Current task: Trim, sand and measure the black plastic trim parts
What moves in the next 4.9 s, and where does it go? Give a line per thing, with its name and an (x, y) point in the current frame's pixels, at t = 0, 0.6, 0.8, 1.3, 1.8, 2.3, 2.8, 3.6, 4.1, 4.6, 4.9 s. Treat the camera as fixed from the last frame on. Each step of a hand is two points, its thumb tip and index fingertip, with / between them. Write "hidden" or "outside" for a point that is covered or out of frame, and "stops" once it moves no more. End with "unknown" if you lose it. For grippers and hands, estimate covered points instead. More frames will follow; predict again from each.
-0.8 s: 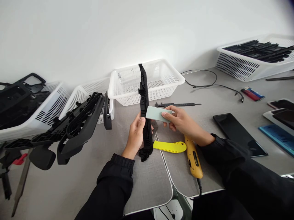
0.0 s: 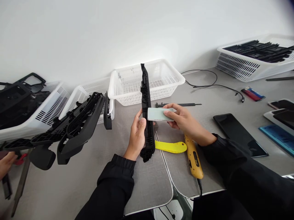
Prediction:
pale green and white sanding block: (161, 114) (156, 123) (157, 118) (158, 115) (157, 119) (156, 124) (156, 114) (157, 114) (156, 120) (158, 116) (156, 118)
left hand: (144, 117)/(144, 109) (139, 115)/(140, 109) (139, 115)/(140, 109) (140, 116)/(144, 110) (138, 116)/(142, 111) stops
right hand: (162, 110)/(163, 112) (159, 117)/(160, 118) (160, 115)/(160, 115) (161, 112)/(161, 111) (159, 116)/(164, 116) (159, 117)/(156, 117) (162, 111)/(159, 121) (162, 123)/(156, 110) (158, 125)/(158, 116) (159, 125)/(158, 111) (159, 128)/(156, 113)

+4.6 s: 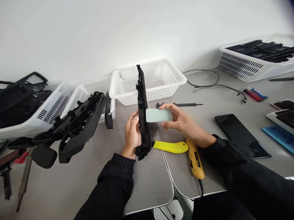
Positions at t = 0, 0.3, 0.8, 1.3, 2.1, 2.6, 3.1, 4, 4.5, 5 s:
long black plastic trim part: (143, 112) (143, 111) (141, 111) (141, 110) (143, 103) (145, 103) (142, 103) (139, 107) stops
pale green and white sanding block: (159, 116) (157, 118) (158, 112) (154, 130) (157, 120) (156, 123) (157, 113) (154, 129) (157, 126) (157, 124)
left hand: (138, 115)/(141, 111) (138, 115)/(141, 111) (135, 114)/(138, 110) (136, 113)/(139, 111) (147, 118)/(147, 115) (148, 118)/(148, 115) (147, 118)/(147, 115) (144, 120)/(145, 123) (146, 119)/(146, 123) (147, 118)/(146, 123)
right hand: (160, 125)/(160, 111) (160, 128)/(157, 113) (168, 125)/(159, 106) (156, 135)/(160, 125) (157, 127)/(165, 122) (156, 128)/(167, 123) (160, 118)/(162, 111) (155, 137)/(150, 123) (159, 132)/(149, 123) (159, 132)/(149, 123)

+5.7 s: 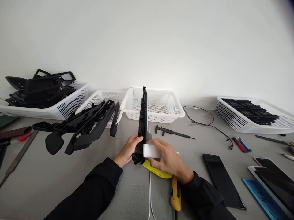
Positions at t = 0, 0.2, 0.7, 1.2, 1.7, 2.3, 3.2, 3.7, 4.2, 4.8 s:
pale green and white sanding block: (153, 151) (153, 149) (152, 153) (153, 153) (153, 150) (155, 144) (153, 149) (155, 145) (160, 140) (158, 145)
right hand: (150, 155)/(147, 145) (151, 157)/(147, 146) (150, 158)/(147, 147) (151, 158)/(146, 146) (152, 155)/(148, 143) (152, 150)/(150, 139) (150, 155)/(146, 144) (151, 152)/(149, 141) (155, 143)/(160, 135) (161, 137)/(159, 135)

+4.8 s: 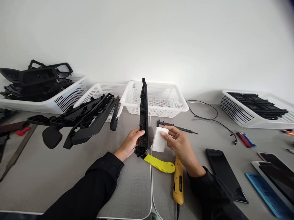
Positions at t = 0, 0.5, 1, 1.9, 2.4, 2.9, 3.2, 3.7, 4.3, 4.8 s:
pale green and white sanding block: (160, 140) (157, 137) (151, 143) (152, 145) (153, 148) (154, 143) (154, 143) (152, 145) (154, 144) (157, 149)
right hand: (163, 131)/(161, 129) (163, 134)/(166, 129) (152, 147)/(152, 126) (154, 149)/(152, 132) (155, 151)/(153, 134) (156, 146)/(152, 130) (156, 146)/(151, 130) (156, 146)/(152, 131) (157, 150)/(154, 135) (162, 150)/(148, 141)

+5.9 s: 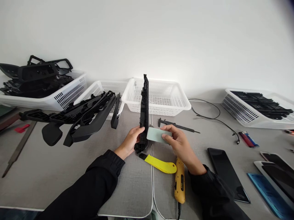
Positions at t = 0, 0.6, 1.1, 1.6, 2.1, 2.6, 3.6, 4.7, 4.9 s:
pale green and white sanding block: (159, 136) (157, 143) (157, 143) (162, 135) (161, 135) (163, 134) (153, 141) stops
left hand: (146, 127)/(147, 131) (146, 127)/(147, 131) (147, 127)/(147, 131) (146, 127)/(147, 131) (146, 128)/(146, 131) (146, 127)/(149, 134) (142, 123)/(148, 129) (144, 124)/(148, 133) (145, 124)/(148, 133)
right hand: (163, 135)/(160, 132) (162, 141)/(157, 139) (162, 140)/(157, 137) (164, 134)/(161, 131) (163, 134)/(160, 131) (166, 131)/(163, 129) (157, 138)/(154, 135) (160, 147)/(163, 145) (160, 147)/(160, 146)

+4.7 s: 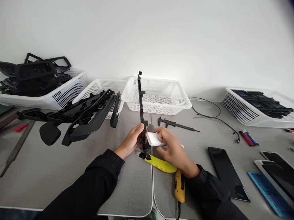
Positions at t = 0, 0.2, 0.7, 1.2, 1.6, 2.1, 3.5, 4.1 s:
pale green and white sanding block: (156, 139) (155, 140) (157, 137) (157, 138) (160, 135) (155, 141) (156, 139) (164, 135)
left hand: (144, 123)/(148, 132) (145, 123)/(148, 132) (146, 125)/(146, 134) (144, 124)/(146, 131) (144, 124)/(144, 131) (144, 124)/(145, 129) (144, 124)/(144, 131) (135, 117)/(148, 126)
right hand: (160, 147)/(164, 144) (160, 146)/(160, 146) (161, 144)/(160, 145) (161, 145)/(161, 144) (161, 141)/(158, 136) (155, 141)/(152, 137) (157, 138)/(157, 135) (167, 132)/(167, 129)

